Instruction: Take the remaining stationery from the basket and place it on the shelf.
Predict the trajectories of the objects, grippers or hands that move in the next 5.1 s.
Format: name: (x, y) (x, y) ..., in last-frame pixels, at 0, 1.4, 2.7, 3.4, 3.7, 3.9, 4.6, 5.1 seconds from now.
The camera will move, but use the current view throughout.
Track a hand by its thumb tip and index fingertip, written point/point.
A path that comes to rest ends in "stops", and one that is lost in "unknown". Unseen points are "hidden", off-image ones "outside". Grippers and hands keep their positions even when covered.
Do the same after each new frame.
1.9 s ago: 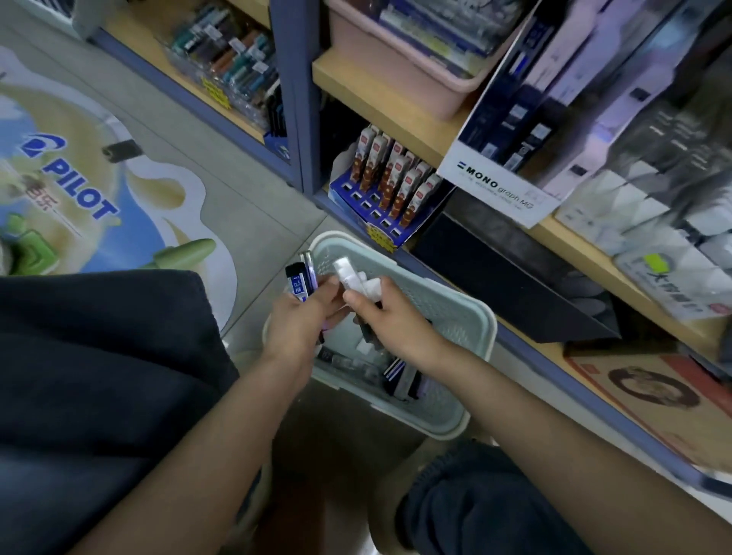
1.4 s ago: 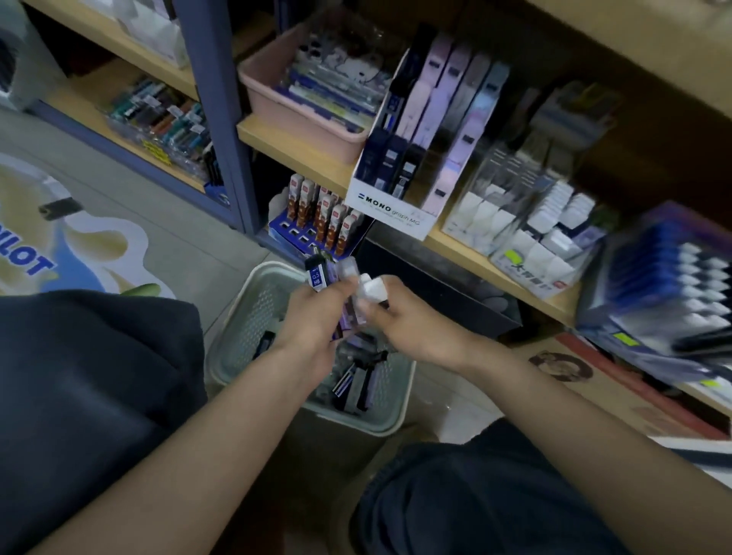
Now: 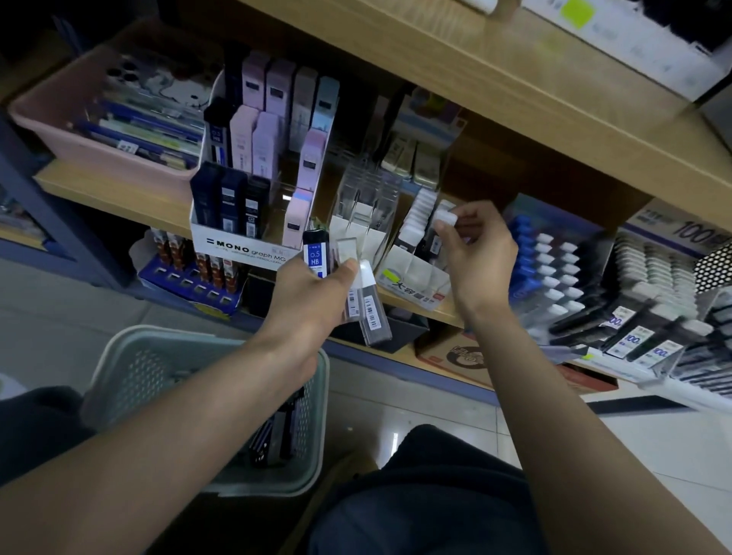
white-capped dark lead case: (371, 304) (419, 264) (447, 244) hidden hidden hidden hidden hidden
slim clear lead case: (350, 278) (341, 269) (345, 275) (373, 251) (382, 218) (384, 209) (364, 196) hidden
purple lead case with green cap: hidden hidden hidden (316, 267) (282, 233) (272, 227) (294, 241) (299, 272)
blue, white and black MONO lead case: (316, 254) (303, 241) (309, 247) (295, 250) (257, 230) (246, 225) (272, 234) (278, 239)
left hand: (351, 257)/(358, 257) (343, 250)/(347, 243) (350, 255)/(357, 253) (344, 253)/(354, 257) (306, 233)/(313, 237) (296, 228)/(303, 233) (320, 245)/(322, 263) (321, 243)/(333, 259)
right hand: (439, 217)/(452, 214) (416, 251)/(408, 235) (435, 244)/(442, 229) (397, 218)/(388, 226) (401, 203)/(399, 201) (389, 195)/(383, 188) (371, 188)/(369, 178) (317, 217)/(316, 243)

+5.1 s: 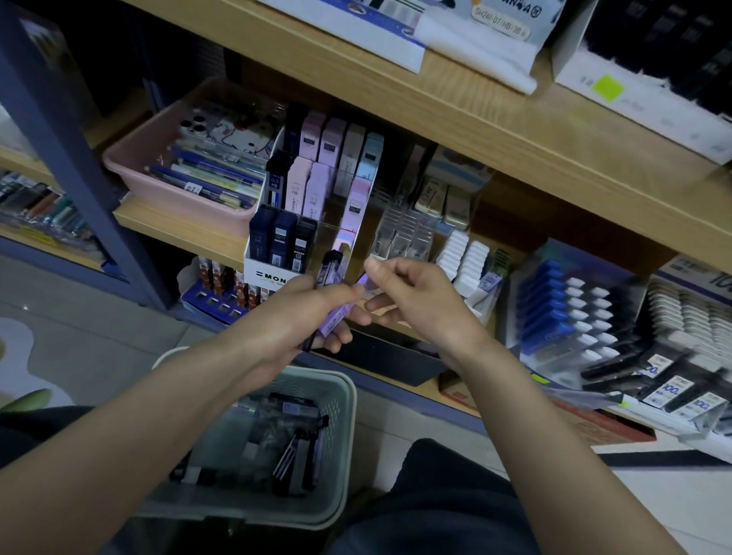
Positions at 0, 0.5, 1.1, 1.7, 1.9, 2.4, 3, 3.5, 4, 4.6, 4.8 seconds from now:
purple lead case with green cap: (343, 308) (384, 256) (443, 251) (490, 284) (487, 286) (485, 288) (490, 301) hidden hidden hidden hidden
purple lead case with olive cap: hidden (337, 248) (342, 259) (398, 287) (404, 288) (413, 297) (482, 274) (489, 292) (494, 289) (503, 284) hidden
blue, white and black MONO lead case: (327, 278) (315, 270) (318, 267) (365, 288) (367, 290) (371, 296) (371, 302) (373, 319) (397, 312) (369, 276) (377, 232)
left hand: (366, 283)/(375, 298) (352, 276)/(353, 269) (350, 264)/(355, 267) (400, 293)/(407, 291) (406, 295)/(410, 293) (412, 305)/(412, 296) (421, 310)/(419, 318) (398, 302)/(401, 313) (410, 287)/(436, 296) (365, 272)/(373, 275) (302, 233)/(311, 222)
right hand: (364, 259)/(361, 282) (370, 249)/(355, 254) (443, 234)/(450, 228) (500, 266)/(508, 261) (500, 265)/(497, 256) (504, 275)/(511, 255) (508, 245)/(497, 234) (496, 281)/(494, 272) (462, 257)/(445, 271) (392, 273)/(394, 264) (396, 225)/(395, 213)

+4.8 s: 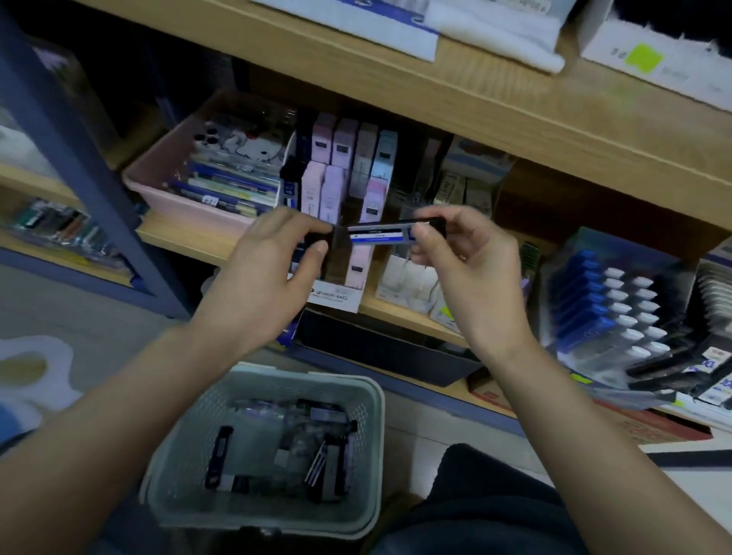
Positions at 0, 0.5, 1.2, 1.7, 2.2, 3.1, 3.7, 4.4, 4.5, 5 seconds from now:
blue, white and black MONO lead case: (395, 232) (299, 195) (289, 195) stops
white-capped dark lead case marked 100: (240, 484) (240, 484) (240, 484) (240, 476) (239, 468) (253, 396) (342, 388) (373, 392) (375, 393) (381, 397)
left hand: (318, 240)/(326, 228) (294, 272)/(307, 249) (285, 273)/(306, 248) (199, 394)/(206, 372) (183, 396)/(193, 371) (243, 393)/(242, 391) (324, 434)/(318, 408) (346, 442)/(332, 429) (354, 446)/(345, 440) (342, 439)/(338, 429)
right hand: (415, 225)/(413, 213) (307, 183)/(305, 167) (292, 180)/(289, 167) (266, 429)/(259, 410) (251, 479)/(249, 459) (254, 407)/(248, 407) (338, 396)/(338, 397) (369, 399)/(370, 400) (370, 399)/(372, 400) (375, 401)/(377, 400)

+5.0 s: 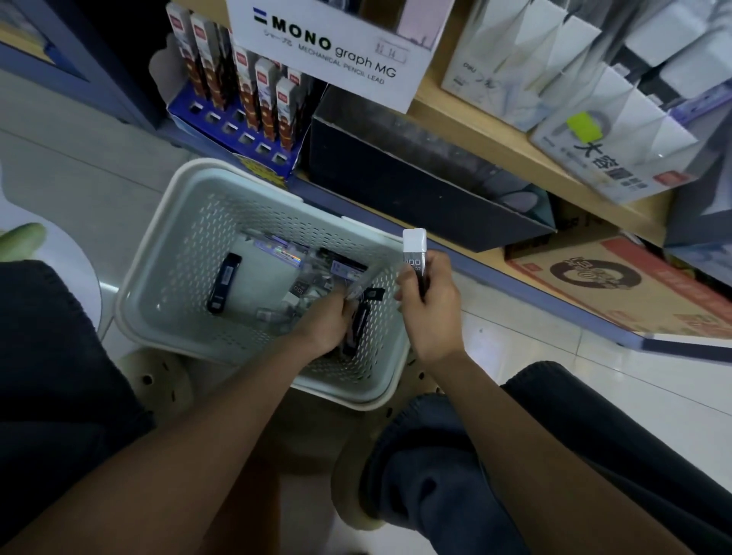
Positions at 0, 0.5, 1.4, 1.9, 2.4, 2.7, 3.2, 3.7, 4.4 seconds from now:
white-capped dark lead case marked 100: (415, 259) (435, 295) (639, 361) (659, 322) outside outside (540, 30) (572, 40) outside
slim clear lead case: (358, 288) (406, 279) (512, 304) (485, 316) (558, 176) outside outside outside hidden
pale grey MONO lead case: hidden (375, 362) (431, 382) (364, 360) (328, 207) (345, 199) (376, 189) (391, 185) (447, 160)
left hand: (353, 298)/(349, 286) (396, 302)/(404, 311) (407, 174)/(430, 253) (594, 173)/(553, 186) outside outside outside outside outside
right hand: (405, 263)/(408, 263) (400, 278)/(401, 302) (506, 301)/(486, 308) (459, 297)/(469, 261) (532, 148)/(585, 145) outside outside outside outside

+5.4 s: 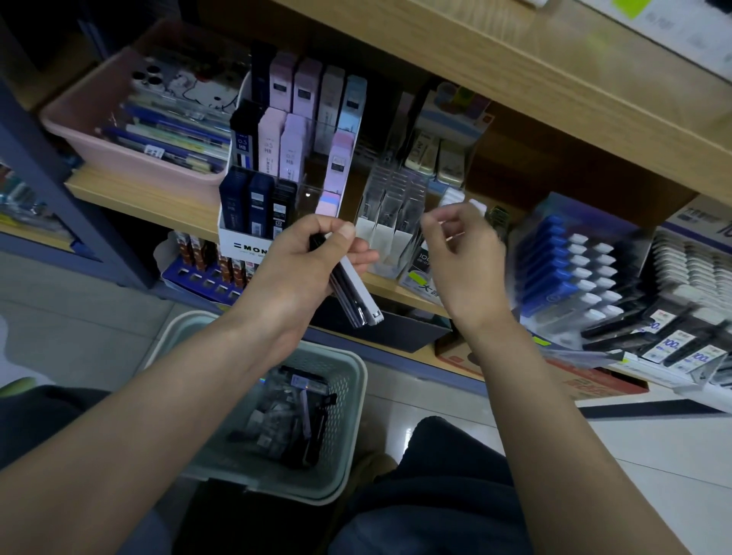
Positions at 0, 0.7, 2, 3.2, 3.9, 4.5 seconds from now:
white-capped dark lead case marked 100: (446, 209) (432, 244) hidden hidden hidden hidden
pale grey MONO lead case: (359, 288) (361, 254) (337, 111) (332, 108) (321, 114) (321, 114)
blue, white and black MONO lead case: (345, 292) (301, 282) (258, 223) (301, 187) (359, 220) (310, 209)
left hand: (349, 225)/(359, 230) (330, 220)/(333, 216) (253, 177)/(249, 158) (284, 184)/(294, 157) (285, 227)/(288, 200) (257, 284)/(272, 247)
right hand: (425, 213)/(424, 218) (360, 250)/(345, 264) (352, 104)/(363, 99) (349, 93)/(345, 92) (375, 202)/(372, 196) (306, 193)/(306, 180)

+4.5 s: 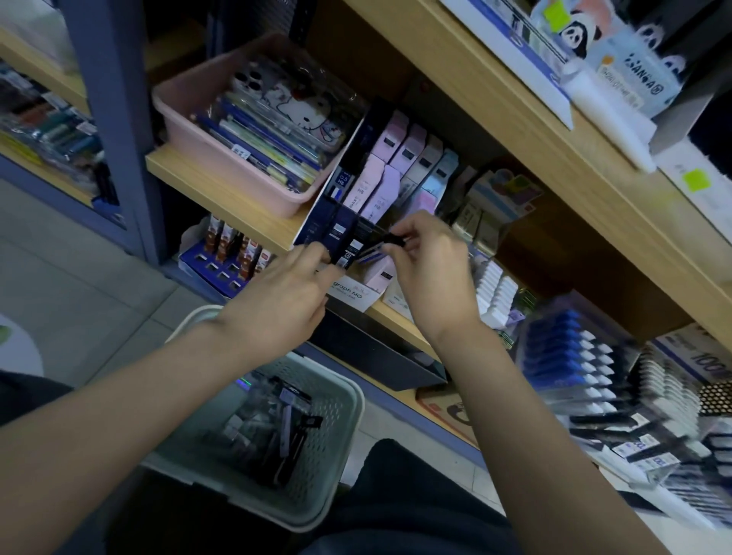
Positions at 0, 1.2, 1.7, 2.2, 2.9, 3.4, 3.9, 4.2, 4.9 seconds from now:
navy lead case with barcode: hidden (172, 406) (172, 406) (178, 395) (212, 357) (214, 353) (207, 365) (211, 364) (210, 382)
black-capped striped lead case: hidden hidden hidden hidden hidden (231, 358) (221, 366) (224, 367) (222, 384)
long translucent lead case: hidden hidden hidden hidden hidden hidden hidden (243, 442) (258, 441)
left hand: (310, 305)/(333, 274) (265, 326)/(274, 301) (158, 360)/(167, 341) (160, 353)/(169, 335) (216, 356)/(203, 336) (221, 349)/(231, 357) (211, 368)/(213, 373) (214, 368)/(218, 372) (215, 385)/(217, 393)
right hand: (387, 239)/(390, 228) (359, 297)/(352, 286) (232, 406)/(237, 384) (176, 392)/(182, 395) (210, 371)/(215, 366) (245, 358)/(239, 355) (235, 461)/(242, 414) (238, 461)/(238, 438) (246, 435)/(251, 424)

